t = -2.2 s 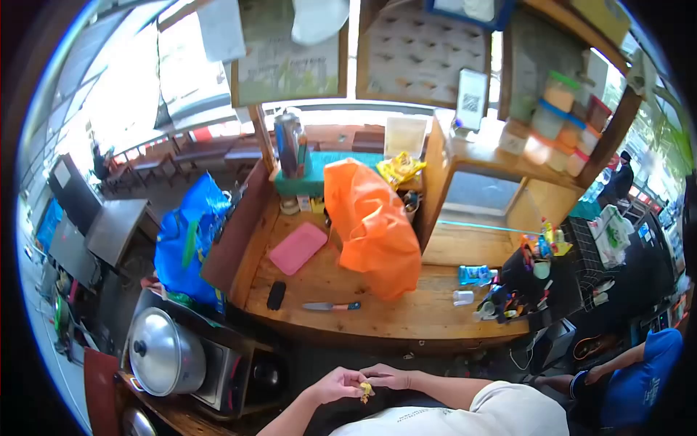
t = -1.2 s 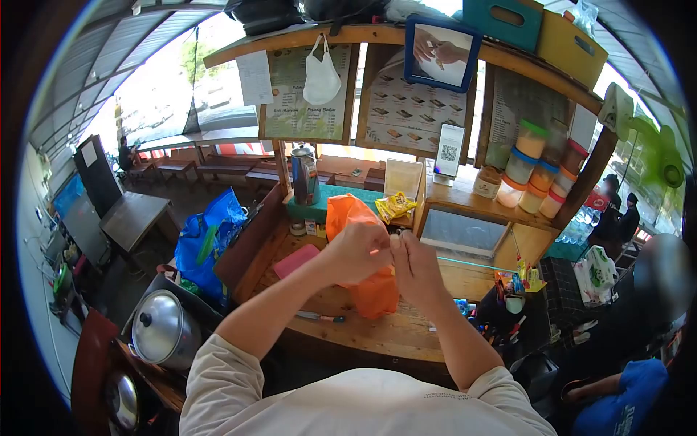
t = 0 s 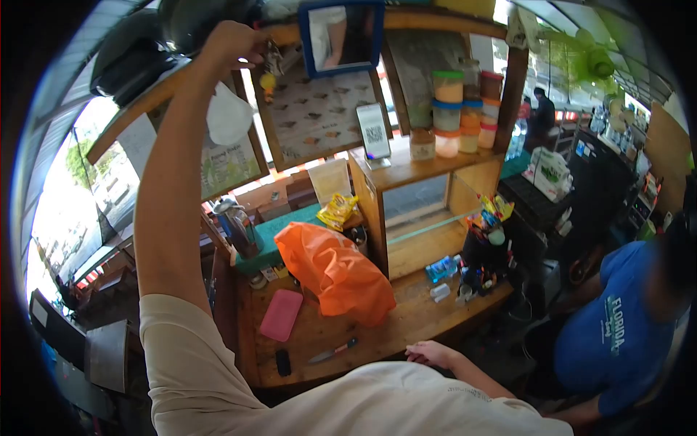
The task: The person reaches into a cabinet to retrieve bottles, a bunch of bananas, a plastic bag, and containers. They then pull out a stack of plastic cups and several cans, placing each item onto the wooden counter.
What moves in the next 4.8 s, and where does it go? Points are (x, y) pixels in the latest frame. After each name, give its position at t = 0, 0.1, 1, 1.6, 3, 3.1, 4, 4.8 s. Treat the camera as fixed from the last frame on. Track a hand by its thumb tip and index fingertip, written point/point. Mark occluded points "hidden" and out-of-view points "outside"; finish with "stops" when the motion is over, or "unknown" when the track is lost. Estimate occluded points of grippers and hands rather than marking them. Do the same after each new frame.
wooden cabinet door: hidden hidden hidden (354, 379) (340, 396) (340, 406) (317, 431) (310, 415)
left hand: (265, 33)/(263, 42) (263, 35)/(264, 40) (263, 40)/(272, 36) (249, 113)/(242, 102) outside outside outside (355, 422)/(343, 418)
right hand: (407, 348)/(405, 355) (407, 353)/(406, 360) (419, 369)/(424, 374) (412, 364)/(419, 352) (410, 383)/(417, 374) (412, 406)/(418, 399) (446, 421)/(450, 416) (397, 337)/(400, 338)

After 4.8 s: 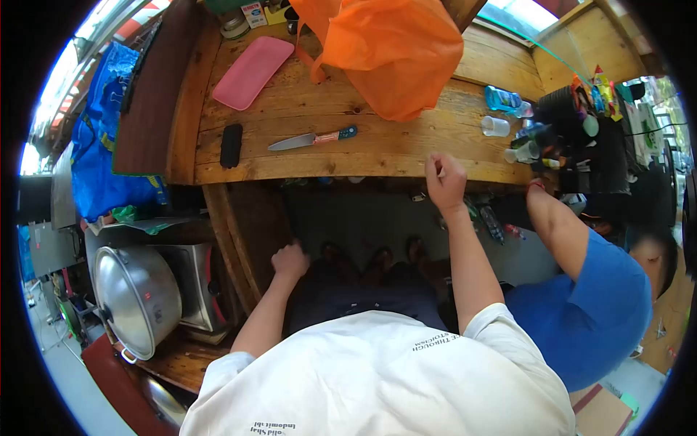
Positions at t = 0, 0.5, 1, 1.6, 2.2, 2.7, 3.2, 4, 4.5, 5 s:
orange tote bag: (387, 52) (387, 52) (387, 52) outside outside outside (129, 398) outside hidden hidden
left hand: (309, 258)/(295, 245) (359, 182)/(352, 170) (378, 194)/(375, 190) (447, 48)/(415, 5) (374, 48)/(304, 38) (252, 70)/(154, 90) outside outside unknown
right hand: (427, 155)/(429, 159) (424, 145)/(427, 154) (420, 151)/(425, 159) (423, 153)/(427, 157) (423, 156)/(428, 158) (424, 156)/(428, 158) (429, 147)/(433, 152) (410, 159)/(427, 154) unknown

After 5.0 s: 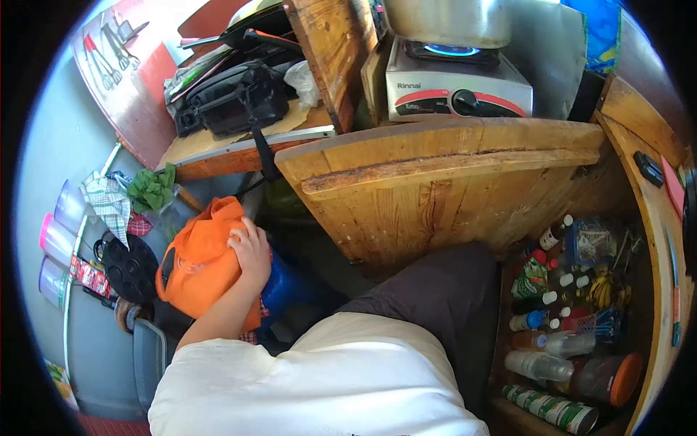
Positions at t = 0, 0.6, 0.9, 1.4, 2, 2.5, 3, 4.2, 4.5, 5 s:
pink plastic tray: (673, 185) (673, 185) (673, 185) (673, 185) (673, 185) (672, 186) (680, 223) hidden hidden hidden
dark syrup bottle with white cap: (534, 303) (534, 303) (534, 303) (540, 299) (543, 289) (633, 245) hidden (676, 137) hidden hidden
red syrup bottle with gold cap: hidden hidden (582, 312) (582, 312) (582, 312) (582, 312) (582, 312) (582, 312) (582, 312) (559, 298)

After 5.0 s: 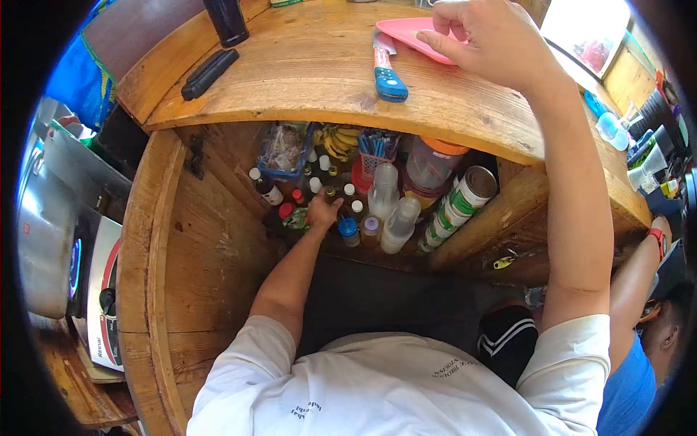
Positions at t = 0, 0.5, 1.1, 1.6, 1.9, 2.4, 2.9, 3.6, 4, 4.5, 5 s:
pink plastic tray: (423, 37) (425, 37) (495, 44) stops
red syrup bottle with gold cap: (330, 199) (312, 195) (241, 299) (150, 208) (199, 8) outside outside outside stops
left hand: (338, 199)/(327, 192) (313, 187)/(307, 178) (172, 264)/(185, 228) unknown
right hand: (434, 37)/(460, 37) (439, 32)/(464, 35) (448, 304)/(437, 281) (384, 59)/(407, 53) (419, 8)/(441, 14) (408, 35)/(431, 43) (410, 45)/(431, 49) (383, 69)/(404, 70) (361, 84)/(394, 83) (349, 71)/(385, 76) (357, 72)/(388, 75)

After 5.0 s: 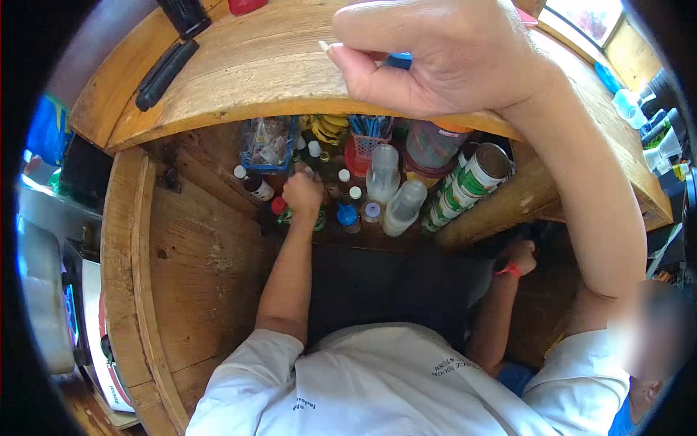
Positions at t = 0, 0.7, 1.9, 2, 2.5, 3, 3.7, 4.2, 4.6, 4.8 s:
orange syrup bottle with white cap: (305, 174) (309, 185) (98, 339) (49, 252) (110, 19) (145, 28) (135, 28) stops
right hand: (357, 39)/(405, 40) (359, 45)/(403, 42) (361, 33)/(397, 40) (361, 28)/(399, 37) (347, 27)/(391, 29) (347, 20)/(397, 25) (335, 47)/(375, 26) (316, 44)/(379, 25) (316, 31)/(370, 22) (323, 37)/(366, 25)

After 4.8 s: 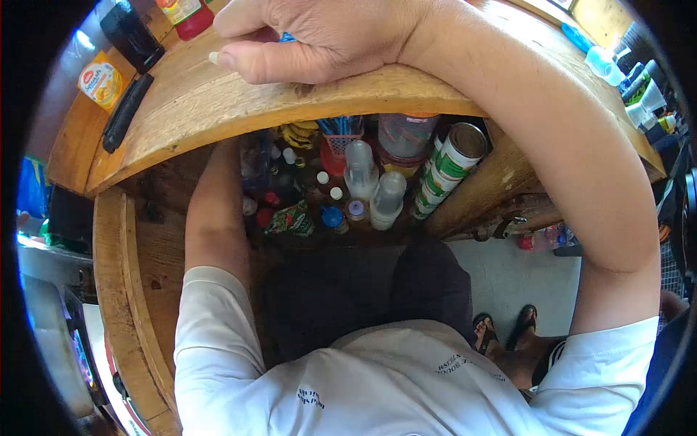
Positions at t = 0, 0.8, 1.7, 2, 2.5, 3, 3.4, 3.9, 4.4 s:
bunch of bananas with yellow string: (300, 134) (300, 134) hidden hidden (321, 309) hidden hidden hidden hidden
left hand: (248, 92)/(238, 86) (248, 90)/(240, 85) (230, 76)/(225, 74) (200, 72)/(202, 66) (191, 216)/(184, 202) unknown
right hand: (242, 54)/(288, 28) (245, 53)/(282, 35) (248, 50)/(278, 40) (250, 46)/(276, 39) (236, 56)/(256, 37) outside unknown

